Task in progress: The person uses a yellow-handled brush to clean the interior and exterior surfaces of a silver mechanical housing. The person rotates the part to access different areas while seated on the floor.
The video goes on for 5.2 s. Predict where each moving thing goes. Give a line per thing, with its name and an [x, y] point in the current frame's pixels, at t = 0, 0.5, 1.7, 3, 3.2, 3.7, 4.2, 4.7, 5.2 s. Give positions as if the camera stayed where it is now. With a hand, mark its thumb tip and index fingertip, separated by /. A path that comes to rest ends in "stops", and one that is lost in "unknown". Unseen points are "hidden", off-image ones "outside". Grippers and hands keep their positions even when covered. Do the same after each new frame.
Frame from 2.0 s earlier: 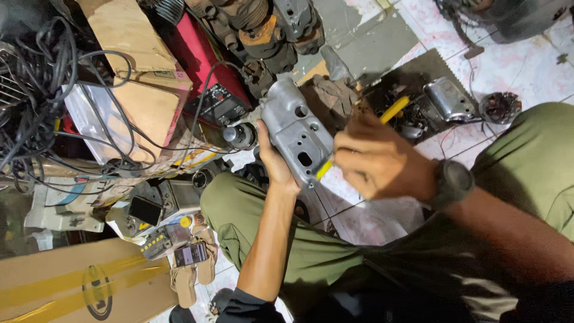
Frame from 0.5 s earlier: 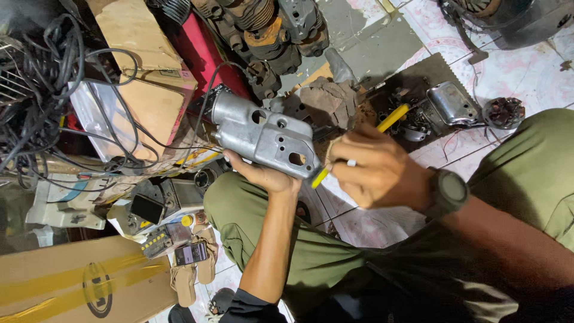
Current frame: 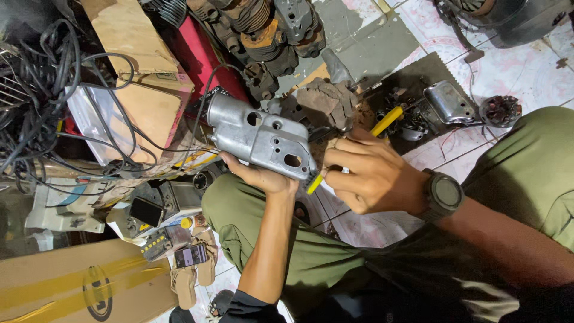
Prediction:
silver metal housing: [261, 136] [262, 137] [273, 137] [284, 133] [271, 135] [259, 133] [252, 134] stops
yellow-handled brush: [354, 150] [361, 145] [345, 168] [350, 172] [357, 173] [365, 149] [365, 137] [354, 152] [358, 152]
left hand: [223, 155]/[238, 125] [223, 153]/[239, 121] [241, 142]/[259, 123] [256, 125]/[284, 121] [234, 128]/[266, 117] [225, 139]/[245, 117] [213, 156]/[227, 123] stops
right hand: [338, 184]/[341, 188] [341, 184]/[345, 187] [330, 171]/[334, 170] [326, 182]/[338, 184] [341, 177]/[345, 180] [344, 163]/[345, 170] [350, 152]/[348, 163] [337, 177]/[337, 180] [334, 179]/[339, 183]

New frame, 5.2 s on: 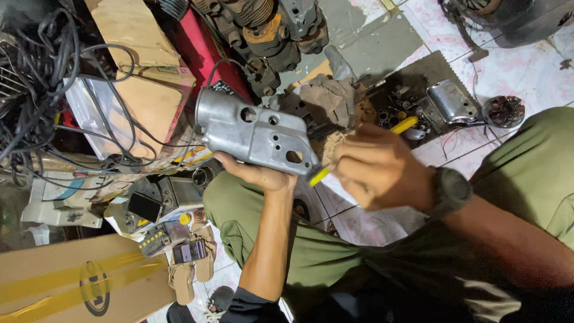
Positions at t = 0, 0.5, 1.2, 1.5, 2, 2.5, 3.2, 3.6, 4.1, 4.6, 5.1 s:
silver metal housing: [255, 132] [250, 133] [252, 134] [253, 133] [255, 130] [258, 132] [259, 131] [259, 131] [257, 130] [264, 132] [282, 135]
yellow-handled brush: [362, 152] [373, 141] [355, 158] [356, 158] [374, 143] [367, 147] [379, 134] [364, 155] [374, 138] [354, 151] [360, 144]
left hand: [215, 156]/[228, 118] [214, 158]/[226, 122] [214, 158]/[221, 124] [214, 157]/[229, 122] [213, 155]/[231, 118] [221, 155]/[238, 117] [214, 152]/[240, 113] [216, 154]/[242, 115] [215, 152]/[241, 113] [230, 143]/[247, 118] [251, 136]/[273, 120]
right hand: [337, 178]/[343, 183] [348, 164]/[351, 170] [335, 187]/[337, 193] [330, 181]/[337, 192] [350, 165]/[353, 174] [344, 170]/[342, 182] [352, 159]/[358, 166] [344, 182]/[350, 193] [348, 163]/[356, 169] [333, 179]/[339, 185] [333, 169]/[340, 174]

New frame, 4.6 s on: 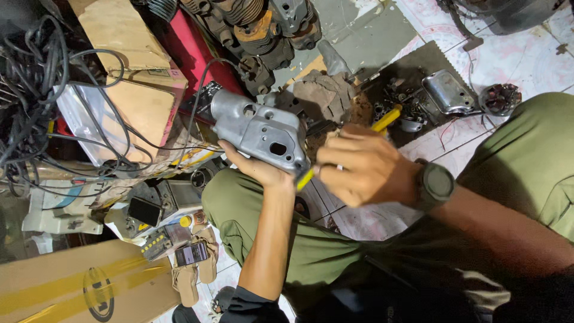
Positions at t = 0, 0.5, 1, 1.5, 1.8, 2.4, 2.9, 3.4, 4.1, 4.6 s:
silver metal housing: [257, 133] [276, 135] [280, 137] [283, 137] [282, 139] [277, 137] [279, 137] [279, 139] [279, 134] [269, 141]
yellow-handled brush: [348, 149] [353, 142] [353, 146] [356, 153] [355, 155] [338, 179] [335, 173] [333, 177] [339, 167] [343, 158]
left hand: [224, 145]/[240, 119] [245, 138]/[266, 120] [247, 135]/[267, 123] [252, 133]/[274, 122] [249, 132]/[275, 121] [242, 137]/[261, 122] [245, 140]/[263, 124] [249, 142]/[267, 127] [258, 126]/[281, 123] [248, 128]/[268, 124]
right hand: [327, 178]/[335, 184] [327, 168]/[335, 172] [329, 163]/[334, 171] [325, 172]/[336, 177] [326, 171]/[338, 177] [318, 179]/[327, 180] [317, 169]/[324, 171] [316, 172]/[323, 174] [319, 177]/[327, 178] [319, 166]/[332, 170]

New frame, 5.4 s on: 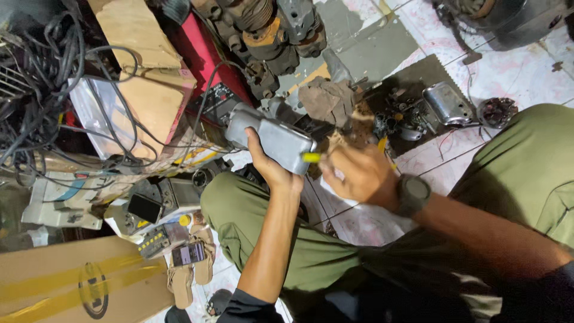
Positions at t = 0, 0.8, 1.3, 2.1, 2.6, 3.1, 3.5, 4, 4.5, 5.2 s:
silver metal housing: [272, 140] [295, 147] [306, 139] [284, 144] [286, 145] [287, 144] [287, 146] [289, 147] [288, 149] [285, 149]
yellow-handled brush: [345, 161] [385, 154] [381, 155] [369, 168] [375, 160] [361, 172] [368, 165] stops
left hand: [254, 129]/[270, 124] [277, 135]/[295, 134] [282, 142]/[308, 134] [261, 160]/[274, 137] [268, 160]/[280, 138] [271, 157]/[281, 135] [270, 158]/[282, 139] [267, 158]/[281, 141] [270, 157]/[285, 142] [266, 152]/[282, 140]
right hand: [323, 171]/[332, 171] [377, 152]/[375, 148] [369, 166]/[370, 160] [342, 183]/[349, 183] [352, 171]/[357, 171] [334, 188]/[337, 187] [346, 177]/[350, 179] [337, 180]/[344, 181] [349, 172]/[351, 173] [346, 174]/[350, 174]

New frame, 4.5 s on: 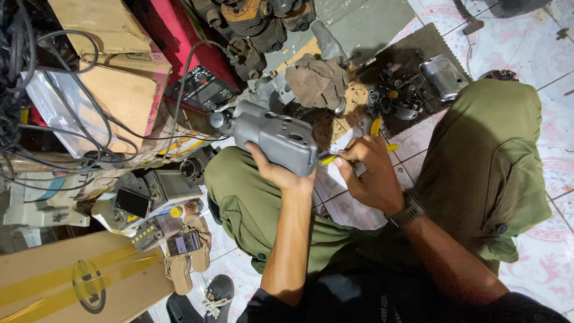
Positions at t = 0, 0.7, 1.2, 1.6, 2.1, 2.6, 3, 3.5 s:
silver metal housing: [274, 138] [271, 139] [275, 135] [271, 133] [281, 129] [284, 126] [291, 120] [288, 121]
yellow-handled brush: [359, 154] [356, 155] [353, 157] [359, 155] [355, 163] [367, 158] [360, 170] [372, 158]
left hand: [256, 149]/[271, 130] [251, 144]/[268, 129] [254, 149]/[269, 130] [248, 151]/[264, 127] [260, 145]/[280, 120] [254, 141]/[280, 122] [264, 134]/[298, 118] [260, 137]/[292, 120]
right hand: [340, 163]/[343, 163] [337, 165]/[341, 165] [334, 167]/[338, 168] [340, 166]/[343, 167] [329, 181]/[334, 177] [347, 173]/[350, 171] [334, 191]/[339, 188] [349, 173]/[352, 171]

